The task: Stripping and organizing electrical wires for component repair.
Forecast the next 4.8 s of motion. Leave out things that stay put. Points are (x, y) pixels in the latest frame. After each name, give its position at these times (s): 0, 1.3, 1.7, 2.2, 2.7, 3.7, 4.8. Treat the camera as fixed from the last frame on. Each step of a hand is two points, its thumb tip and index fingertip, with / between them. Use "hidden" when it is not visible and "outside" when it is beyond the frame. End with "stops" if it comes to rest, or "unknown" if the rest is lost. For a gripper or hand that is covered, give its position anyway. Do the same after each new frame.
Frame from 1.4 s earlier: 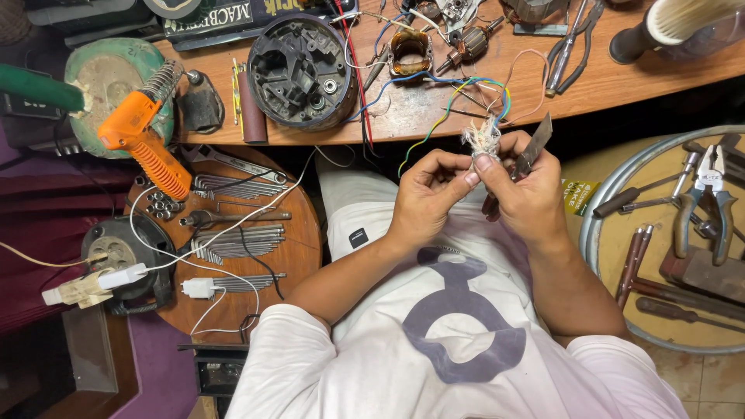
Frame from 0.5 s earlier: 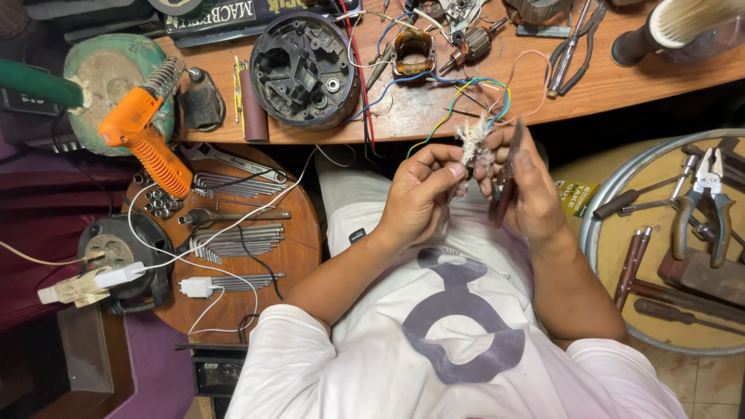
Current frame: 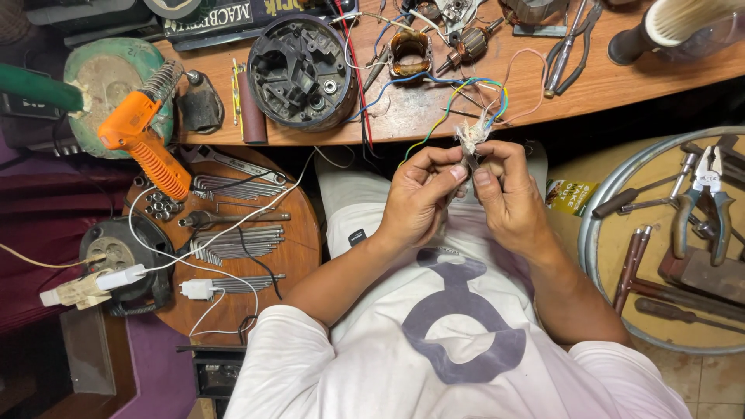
knife with reddish-brown handle: (494, 180) (506, 171) (496, 181) (498, 180) (501, 180) (514, 165) (523, 162)
left hand: (463, 171)/(462, 152) (460, 170)/(462, 147) (454, 164)/(452, 141) (456, 163)/(454, 140) (451, 164)/(450, 142) (468, 180)/(463, 162) (459, 149)/(462, 154)
right hand: (484, 170)/(480, 148) (509, 147)/(488, 146) (487, 173)/(491, 150) (486, 172)/(487, 151) (490, 177)/(492, 149) (481, 154)/(484, 156) (481, 164)/(516, 149)

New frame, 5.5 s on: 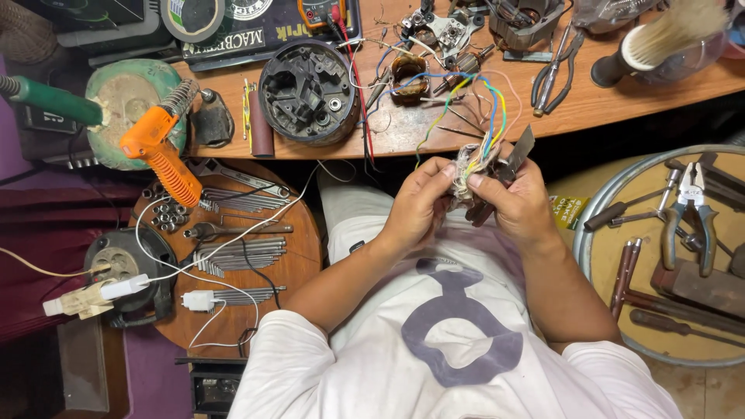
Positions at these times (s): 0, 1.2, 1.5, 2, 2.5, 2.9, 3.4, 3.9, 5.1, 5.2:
knife with reddish-brown handle: (504, 173) (549, 134) (546, 133) (546, 133) (553, 122) (581, 172) (532, 159) (505, 156) (511, 149) (511, 150)
bundle of colored wires with frayed white strands: (474, 157) (501, 149) (508, 158) (498, 154) (496, 150) (516, 195) (471, 177) (466, 169) (456, 166) (458, 168)
left hand: (455, 170)/(461, 174) (438, 146)/(441, 137) (470, 179)/(458, 195) (482, 201)/(472, 196) (468, 194)/(474, 196) (478, 236)/(492, 225) (475, 215)/(477, 211) (459, 180)/(465, 180) (431, 164)/(432, 159) (431, 168)/(431, 162)
right hand: (467, 175)/(473, 160) (527, 113)/(504, 116) (524, 113)/(503, 119) (514, 120)/(497, 119) (522, 107)/(506, 103) (549, 187)/(528, 170) (504, 147)/(483, 150) (471, 162)/(469, 159) (483, 144)/(486, 137) (486, 141)/(488, 138)

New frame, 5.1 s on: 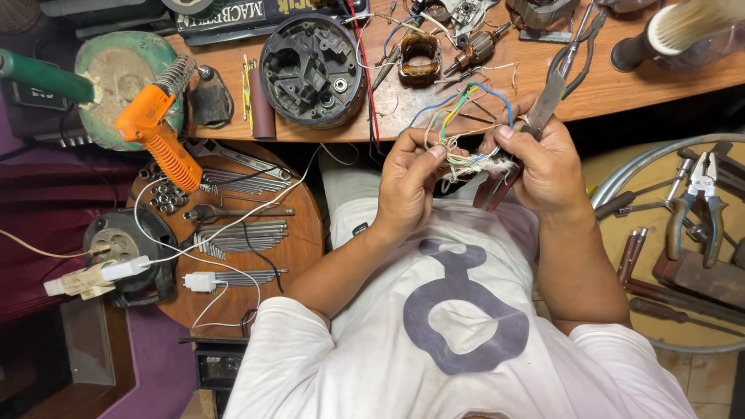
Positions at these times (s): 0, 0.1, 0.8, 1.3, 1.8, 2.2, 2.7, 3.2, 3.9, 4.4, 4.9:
knife with reddish-brown handle: (526, 135) (527, 136) (527, 165) (511, 156) (514, 154) (536, 158) (597, 152) (526, 147) (528, 149) (523, 160) (521, 152)
bundle of colored wires with frayed white strands: (468, 151) (470, 153) (452, 143) (457, 144) (459, 142) (452, 139) (439, 136) (466, 145) (480, 150) stops
left hand: (443, 148)/(443, 144) (442, 153)/(442, 146) (448, 136)/(448, 127) (448, 136)/(457, 134) (456, 137)/(463, 133) (427, 122)/(435, 124) (414, 109)/(419, 118) (473, 153)/(464, 119) (464, 156)/(467, 131) (472, 158)/(463, 157) (465, 153)/(451, 156)
right hand: (498, 128)/(501, 121) (502, 125)/(503, 122) (481, 170)/(487, 146) (463, 162)/(471, 152) (469, 154)/(483, 142) (516, 146)/(513, 149) (589, 138)/(587, 130) (491, 142)/(488, 140) (502, 142)/(495, 144) (484, 157)/(487, 156) (494, 145)/(494, 144)

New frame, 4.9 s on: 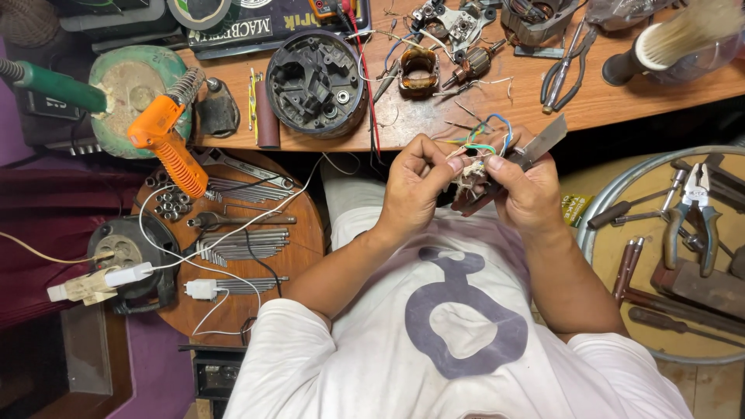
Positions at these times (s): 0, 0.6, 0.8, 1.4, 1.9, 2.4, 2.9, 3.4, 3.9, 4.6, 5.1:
knife with reddish-brown handle: (514, 162) (518, 175) (513, 170) (527, 161) (523, 155) (521, 155) (520, 161) (523, 154) (522, 157) (526, 154) (529, 165)
left hand: (460, 163)/(447, 166) (446, 147)/(448, 147) (446, 150)/(445, 135) (449, 155)/(449, 140) (456, 160)/(454, 165) (457, 157)/(460, 152) (453, 158)/(445, 165) (454, 170)/(458, 162) (472, 174)/(472, 159) (453, 152)/(452, 146) (445, 150)/(442, 145)
right hand: (488, 155)/(489, 154) (490, 195)/(490, 187) (488, 171)/(486, 161) (493, 170)/(494, 138) (495, 150)/(501, 138) (486, 160)/(493, 147) (479, 161)/(488, 149) (492, 148)/(498, 140) (492, 143)/(494, 136) (486, 148)/(489, 142) (504, 153)/(495, 153)

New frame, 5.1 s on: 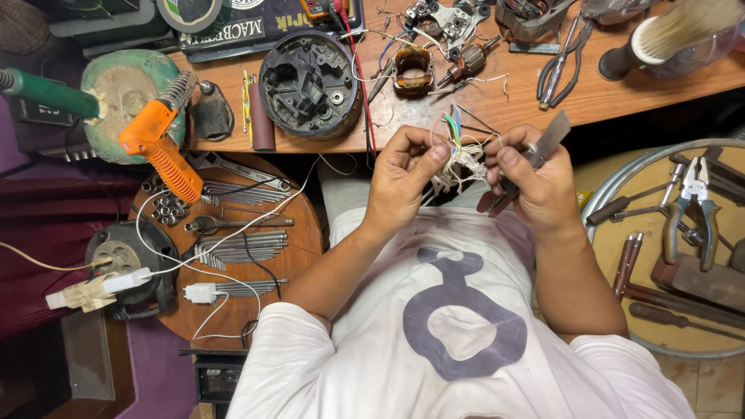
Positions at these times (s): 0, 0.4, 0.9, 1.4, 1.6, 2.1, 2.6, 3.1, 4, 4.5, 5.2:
bundle of colored wires with frayed white strands: (459, 156) (452, 159) (467, 158) (463, 153) (463, 156) (465, 160) (454, 157) (452, 160) (470, 162) (474, 165) (468, 160)
left hand: (443, 148)/(440, 143) (435, 142)/(432, 139) (459, 159)/(462, 154) (437, 141)/(441, 141) (445, 146)/(450, 145) (455, 154)/(459, 153) (423, 136)/(429, 138) (424, 143)/(430, 145) (450, 149)/(454, 150) (464, 163)/(453, 155) (467, 158)/(469, 141)
right hand: (502, 150)/(493, 150) (481, 183)/(493, 188) (474, 152)/(480, 149) (490, 158)/(493, 157) (478, 151)/(482, 145) (478, 147)/(480, 133) (507, 187)/(505, 189) (506, 137)/(502, 143) (488, 146)/(490, 139) (481, 148)/(485, 150) (480, 153)/(480, 151)

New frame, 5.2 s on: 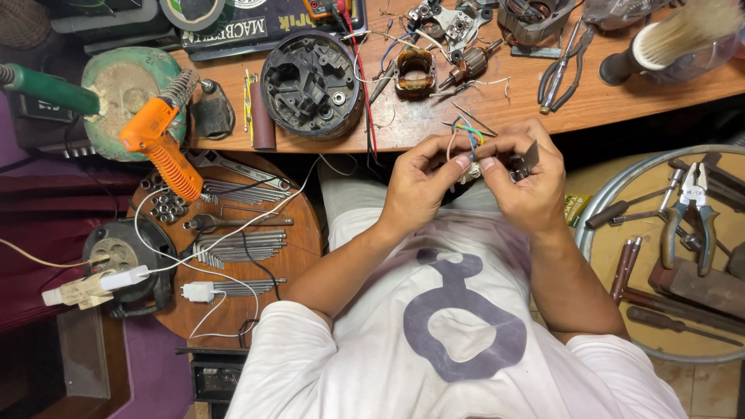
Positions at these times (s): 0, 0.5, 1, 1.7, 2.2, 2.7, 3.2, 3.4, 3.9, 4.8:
knife with reddish-brown handle: (519, 169) (515, 170) (513, 176) (510, 162) (527, 169) (537, 159) (538, 167) (551, 166) (529, 167) (552, 175)
bundle of colored wires with frayed white strands: (470, 162) (465, 162) (466, 162) (467, 161) (474, 167) (488, 170) (487, 175) (503, 178) (490, 153) (476, 157)
left hand: (469, 160)/(472, 143) (463, 156)/(470, 144) (455, 140)/(466, 122) (464, 156)/(465, 138) (468, 150)/(470, 139) (488, 396)/outside outside (484, 194)/(473, 164) (478, 170)/(478, 157) (457, 164)/(460, 153)
right hand: (483, 155)/(483, 153) (471, 158)/(476, 155) (482, 170)/(484, 168) (472, 166)/(471, 156) (487, 170)/(485, 146) (512, 149)/(507, 151) (514, 160)/(506, 158) (525, 154)/(516, 149) (489, 159)/(514, 134) (518, 173)/(513, 157)

